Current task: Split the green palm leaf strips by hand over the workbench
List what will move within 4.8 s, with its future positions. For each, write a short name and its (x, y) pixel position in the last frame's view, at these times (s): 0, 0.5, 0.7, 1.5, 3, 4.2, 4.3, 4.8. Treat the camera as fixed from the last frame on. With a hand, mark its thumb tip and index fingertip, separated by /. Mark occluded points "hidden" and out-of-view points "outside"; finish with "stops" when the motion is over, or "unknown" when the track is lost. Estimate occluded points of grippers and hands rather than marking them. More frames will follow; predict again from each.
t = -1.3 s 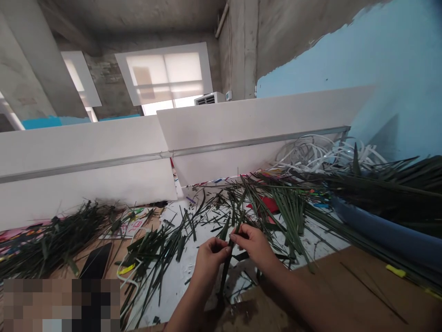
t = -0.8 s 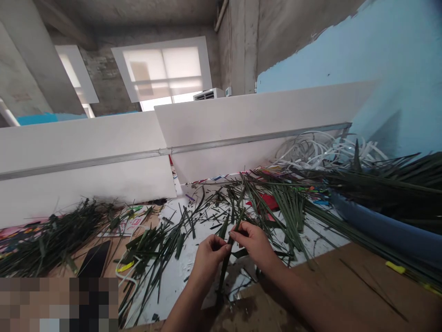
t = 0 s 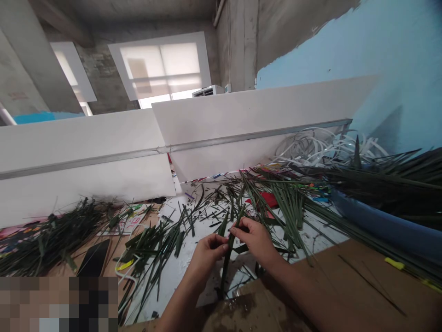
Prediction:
long green palm leaf strip: (229, 251) (228, 252) (228, 251) (229, 250) (229, 243) (229, 241) stops
right hand: (232, 228)/(233, 231) (231, 229)/(233, 233) (232, 229)/(234, 233) (232, 228)/(236, 232) (254, 203)/(253, 204) (247, 215)/(243, 215) (247, 215)/(244, 216) (243, 219)/(240, 219)

